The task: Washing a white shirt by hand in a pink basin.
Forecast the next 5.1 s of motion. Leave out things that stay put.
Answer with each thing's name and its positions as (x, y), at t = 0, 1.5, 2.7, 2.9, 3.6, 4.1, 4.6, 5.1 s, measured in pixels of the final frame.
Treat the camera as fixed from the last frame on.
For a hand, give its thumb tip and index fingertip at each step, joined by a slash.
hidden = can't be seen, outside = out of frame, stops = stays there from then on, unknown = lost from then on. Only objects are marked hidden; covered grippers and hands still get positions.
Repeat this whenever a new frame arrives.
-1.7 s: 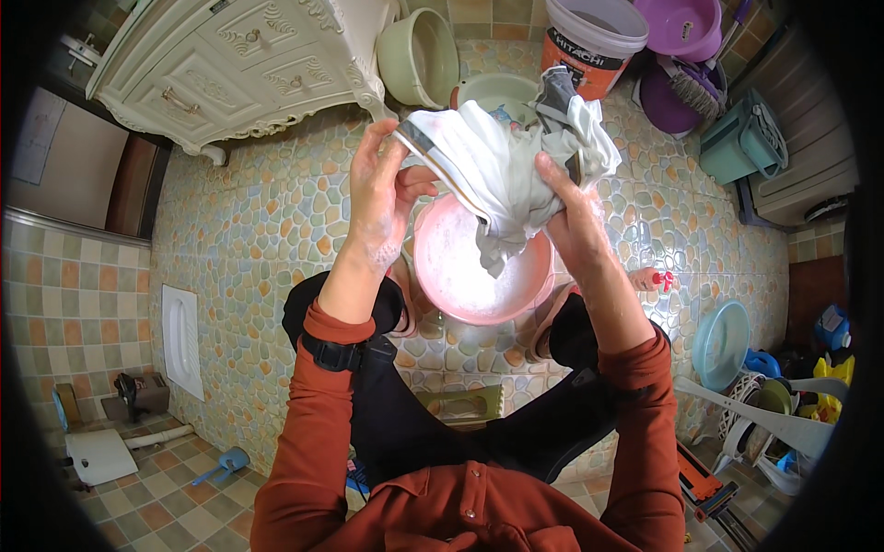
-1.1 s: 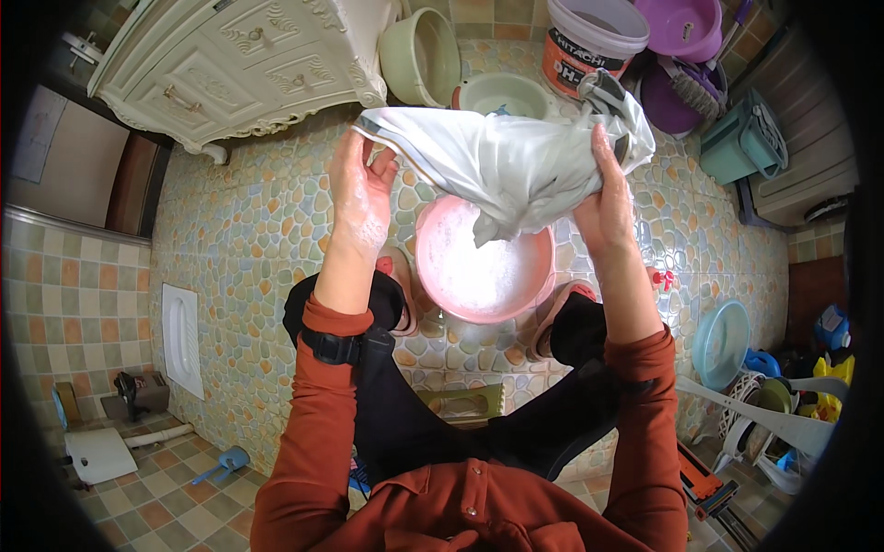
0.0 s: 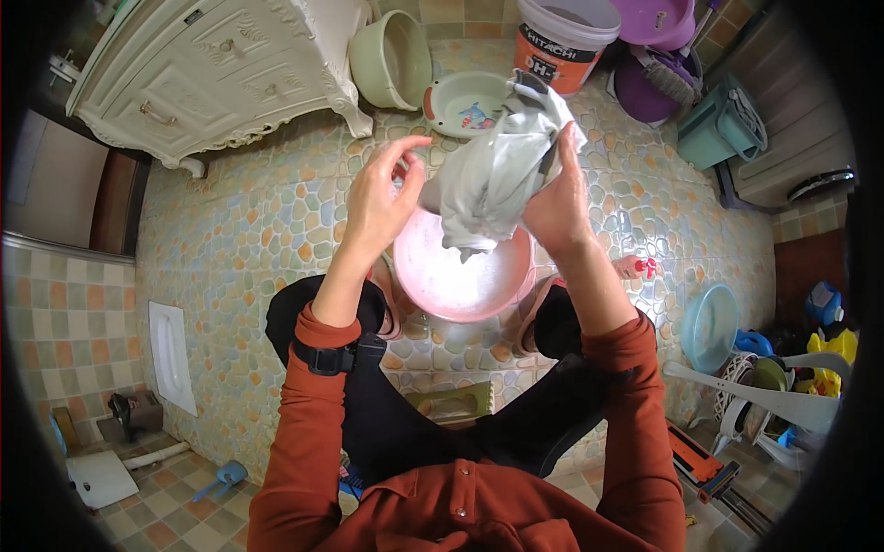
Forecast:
white polo shirt with gray collar: (497, 171) (460, 154) (487, 114) (497, 150) (476, 163) (427, 180) (425, 185) (374, 157)
left hand: (421, 170)/(417, 142) (361, 131)/(378, 130) (488, 182)/(498, 155) (509, 231)/(508, 197) (479, 237)/(470, 195) (382, 136)/(437, 128) (262, 68)/(331, 61) unknown
right hand: (573, 125)/(520, 112) (553, 108)/(501, 97) (585, 50)/(532, 21) (578, 58)/(533, 31) (532, 76)/(501, 57) (469, 132)/(460, 134) (552, 162)/(532, 153) (493, 224)/(488, 41)

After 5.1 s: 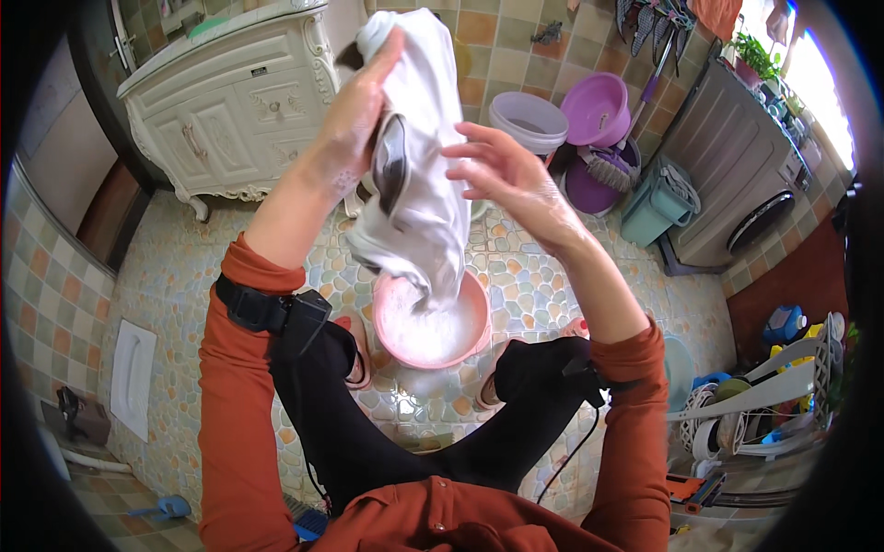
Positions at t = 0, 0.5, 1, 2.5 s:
white polo shirt with gray collar: (417, 159) (418, 150) (456, 175) (429, 175)
left hand: (400, 36)/(435, 51) (470, 31)/(469, 54) (384, 166)/(392, 153) (301, 134)/(324, 70)
right hand: (459, 176)/(462, 128) (446, 78)/(440, 83) (428, 23)/(442, 24) (558, 33)/(566, 23)

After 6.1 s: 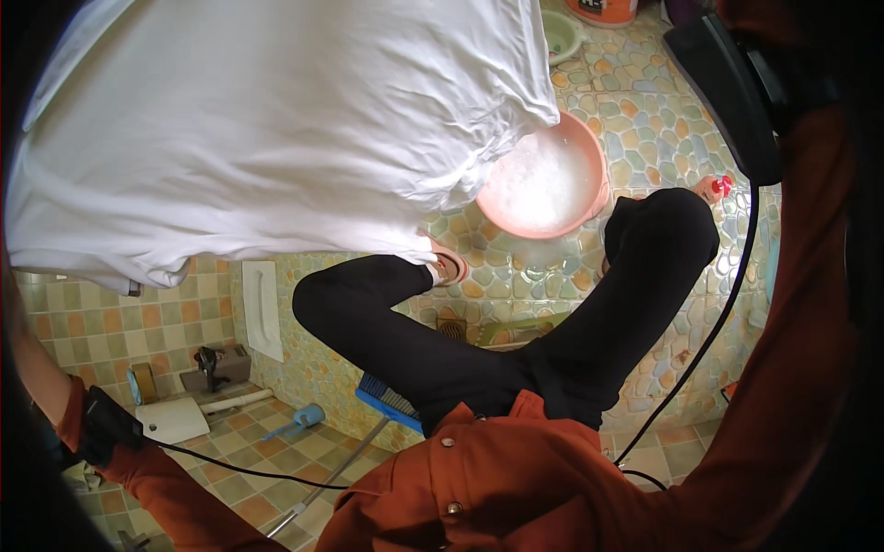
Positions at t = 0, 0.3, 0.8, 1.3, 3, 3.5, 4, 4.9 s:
white polo shirt with gray collar: hidden (262, 104) (290, 50) (310, 46) (294, 98) (292, 95) (290, 92) (212, 67)

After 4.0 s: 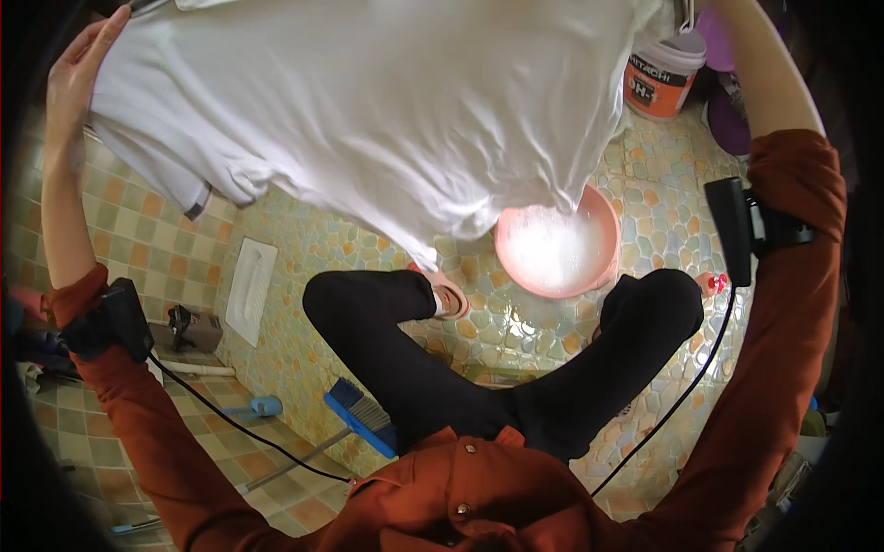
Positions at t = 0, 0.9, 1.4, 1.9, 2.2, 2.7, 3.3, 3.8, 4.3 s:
white polo shirt with gray collar: (380, 97) (345, 46) (364, 70) (370, 82) (377, 106) (427, 83) (429, 83) (364, 72) (374, 107)
left hand: (124, 19)/(130, 20) outside outside outside outside (311, 92)/(326, 72) (269, 36)/(287, 37) outside (162, 16)/(175, 13)

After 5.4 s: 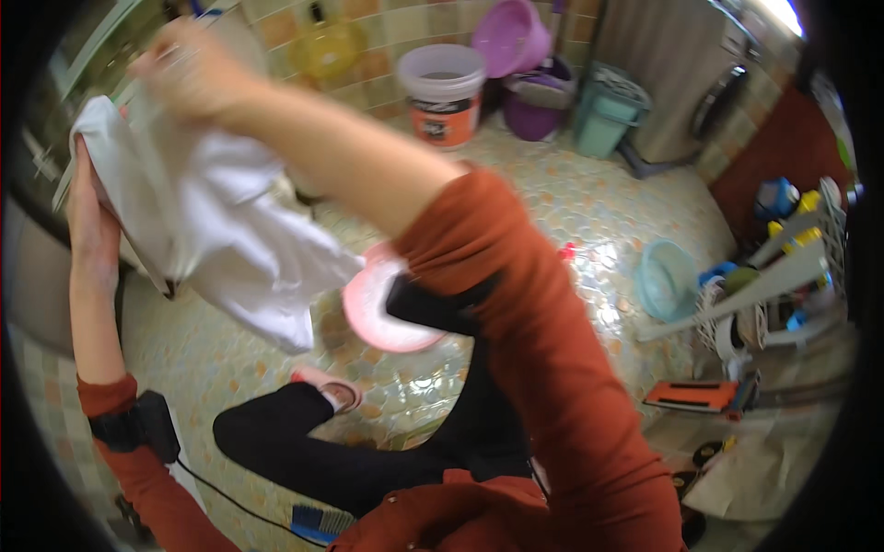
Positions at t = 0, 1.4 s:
white polo shirt with gray collar: (221, 221) (339, 228)
left hand: (88, 133)/(111, 115) (335, 256)/(330, 242)
right hand: (151, 68)/(164, 56) (234, 182)/(233, 141)

